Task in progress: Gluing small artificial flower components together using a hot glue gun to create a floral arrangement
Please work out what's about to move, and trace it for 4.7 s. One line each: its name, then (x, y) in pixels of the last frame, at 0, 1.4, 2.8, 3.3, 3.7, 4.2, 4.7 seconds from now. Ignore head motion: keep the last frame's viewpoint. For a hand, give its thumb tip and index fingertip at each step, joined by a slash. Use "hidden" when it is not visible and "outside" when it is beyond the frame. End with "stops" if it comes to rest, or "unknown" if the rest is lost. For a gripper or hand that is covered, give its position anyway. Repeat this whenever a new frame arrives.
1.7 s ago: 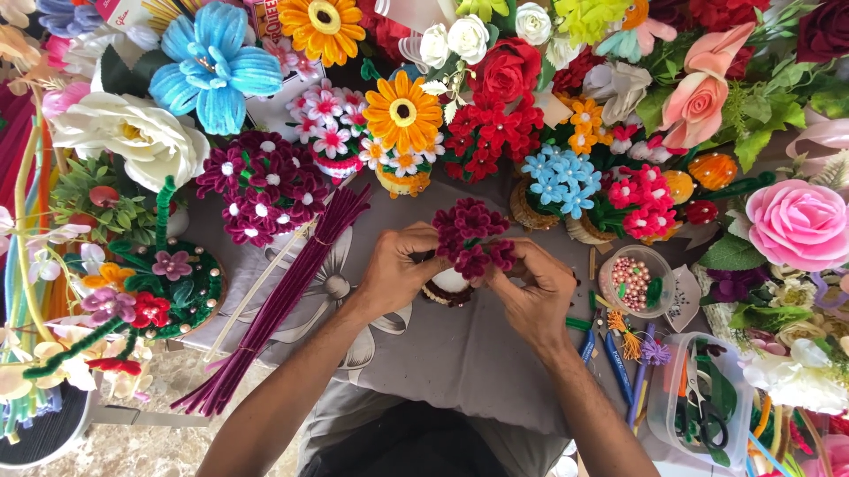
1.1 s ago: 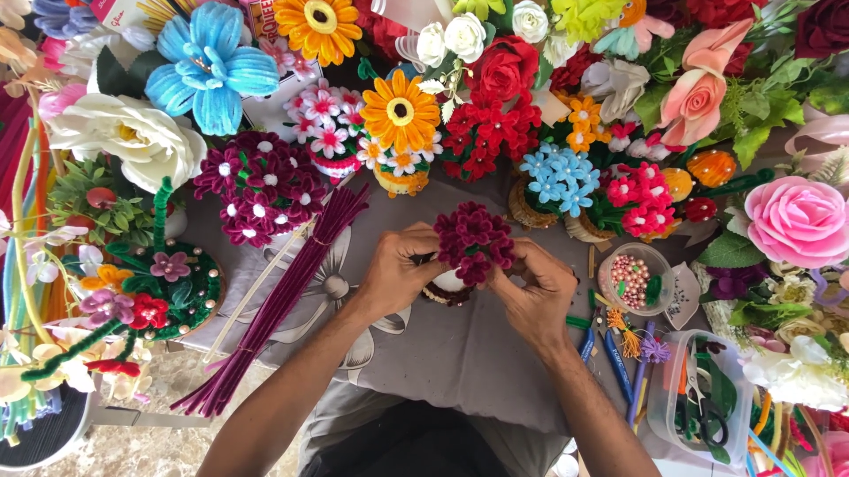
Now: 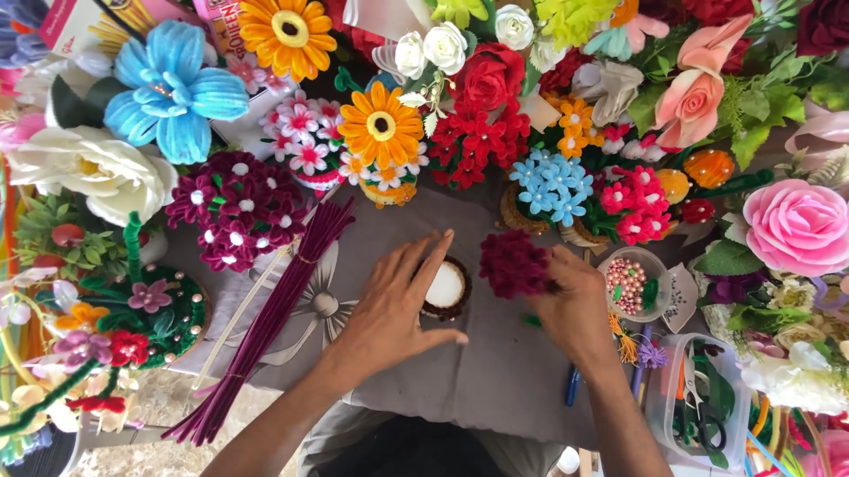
bunch of burgundy pipe-cleaner flowers: (515, 265) (482, 270) (493, 275) (482, 283) (480, 279) (489, 280) (509, 289)
left hand: (461, 340)/(452, 231) (495, 344)/(487, 314) (510, 298)/(474, 318) (491, 311)/(452, 320) (488, 308)/(452, 324) (483, 315)/(465, 276) (492, 328)/(478, 304)
right hand: (501, 278)/(509, 277) (503, 286)/(507, 270) (505, 328)/(495, 327) (639, 279)/(637, 271) (622, 271)/(615, 264) (618, 274)/(614, 267) (619, 273)/(613, 273)

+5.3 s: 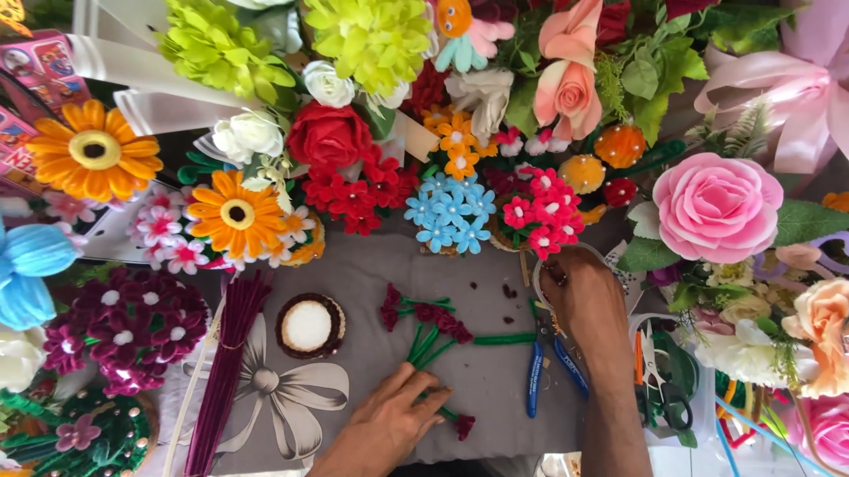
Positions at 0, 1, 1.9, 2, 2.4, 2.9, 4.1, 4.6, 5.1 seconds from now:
single burgundy pipe-cleaner flower: (464, 425) hidden (454, 343) (457, 349) (463, 341) (469, 344) (473, 361) (468, 365) (450, 333)
left hand: (439, 419)/(448, 394) (419, 369)/(418, 349) (434, 357)/(437, 350) (438, 359)/(441, 350) (448, 358)/(450, 345) (456, 358)/(461, 345) (467, 355)/(474, 349) (463, 357)/(471, 351) (425, 344)/(428, 332)
right hand: (548, 276)/(551, 276) (551, 279)/(554, 285) (554, 280)/(553, 264) (555, 274)/(552, 268) (558, 277)/(552, 268) (579, 287)/(575, 277) (491, 370)/(481, 354) (485, 375)/(474, 358) (528, 340)/(531, 336)

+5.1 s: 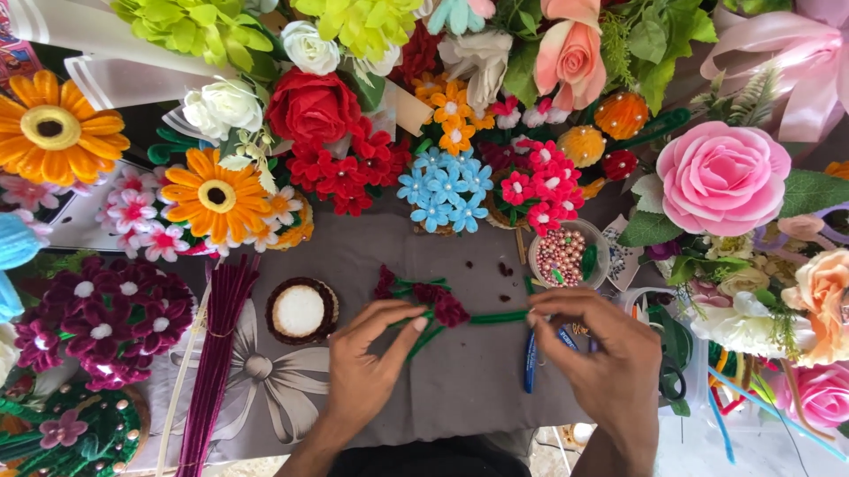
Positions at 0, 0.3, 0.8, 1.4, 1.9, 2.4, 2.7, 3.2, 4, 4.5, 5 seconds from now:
single burgundy pipe-cleaner flower: hidden hidden hidden (440, 337) (459, 340) (444, 339) (441, 341) (450, 343) hidden hidden hidden
small pink pearl bead: hidden hidden hidden hidden hidden (443, 338) (441, 341) (451, 342) (525, 322) hidden hidden
left hand: (424, 324)/(425, 311) (408, 327)/(410, 312) (421, 337)/(422, 309) (427, 330)/(432, 311) (452, 329)/(463, 308) (450, 329)/(460, 310) (443, 335)/(456, 316) (436, 345)/(448, 335) (417, 331)/(400, 294) (414, 315)/(406, 283) (430, 365)/(422, 349)
right hand: (530, 318)/(532, 313) (589, 296)/(596, 278) (585, 296)/(589, 275) (495, 338)/(498, 331) (463, 350)/(460, 332) (463, 346)/(457, 330) (458, 361)/(455, 334) (480, 322)/(440, 293) (532, 305)/(510, 286) (483, 341)/(457, 336) (448, 347)/(434, 333)

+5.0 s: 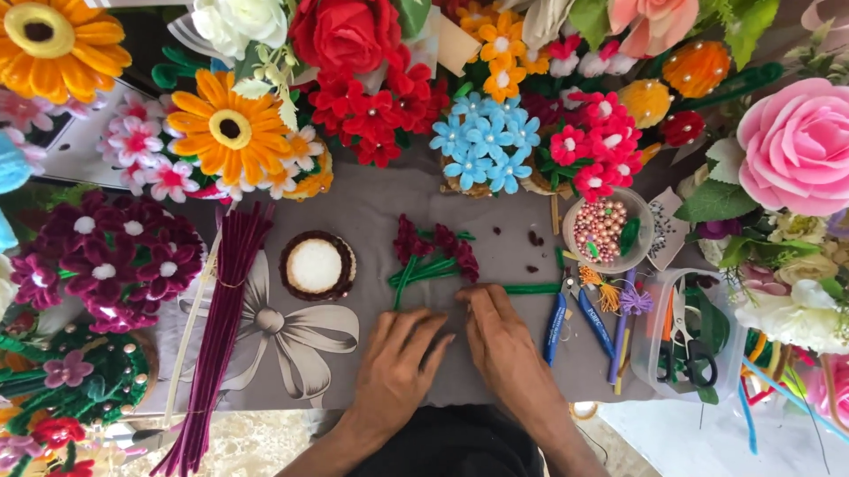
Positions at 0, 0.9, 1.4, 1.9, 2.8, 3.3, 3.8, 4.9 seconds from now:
left hand: (451, 335)/(444, 317) (460, 339)/(455, 313) (463, 339)/(458, 315) (463, 340)/(458, 317) (460, 341)/(455, 317) (457, 340)/(450, 317) (448, 308)/(449, 283) (440, 305)/(467, 285)
right hand: (470, 317)/(455, 302) (598, 239)/(596, 229) (586, 236)/(577, 227) (585, 229)/(579, 226) (582, 226)/(580, 225) (602, 228)/(605, 227) (464, 305)/(470, 301) (594, 221)/(592, 207)

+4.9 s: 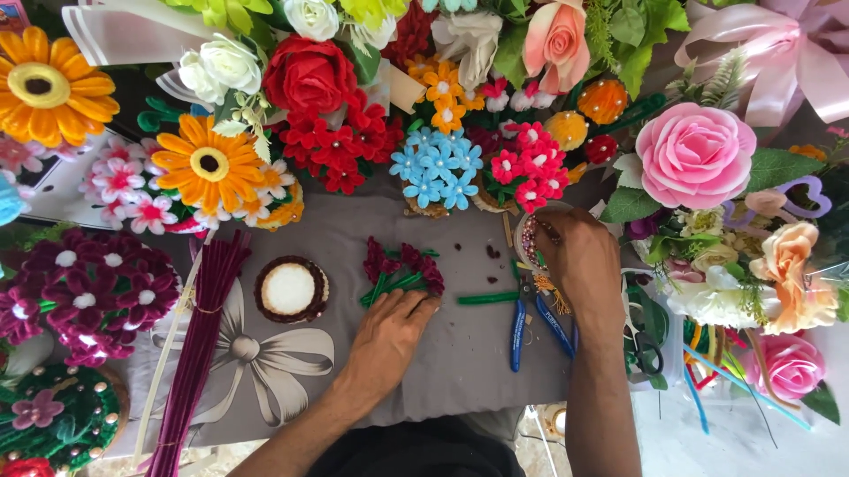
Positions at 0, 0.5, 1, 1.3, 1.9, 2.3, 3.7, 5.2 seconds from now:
left hand: (411, 320)/(435, 298) (426, 309)/(436, 294) (426, 308)/(435, 297) (425, 308)/(435, 298) (426, 309)/(436, 296) (426, 310)/(436, 297) (426, 322)/(428, 303) (427, 324)/(430, 303)
right hand: (539, 230)/(537, 219) (537, 233)/(531, 229) (538, 234)/(533, 225) (537, 237)/(531, 230) (534, 238)/(528, 235) (544, 243)/(547, 241) (559, 238)/(558, 223) (533, 233)/(532, 231)

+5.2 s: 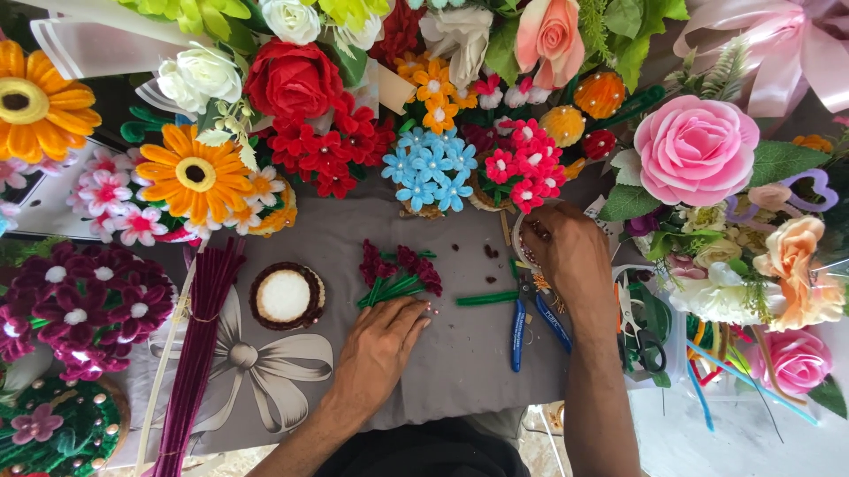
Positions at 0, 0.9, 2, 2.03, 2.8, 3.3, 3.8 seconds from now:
right hand: (530, 232)/(529, 229) (451, 324)/(449, 312) (502, 294)/(505, 277) (512, 288)/(513, 272) (536, 231)/(534, 218) (471, 304)/(468, 299) (436, 317)/(438, 312)

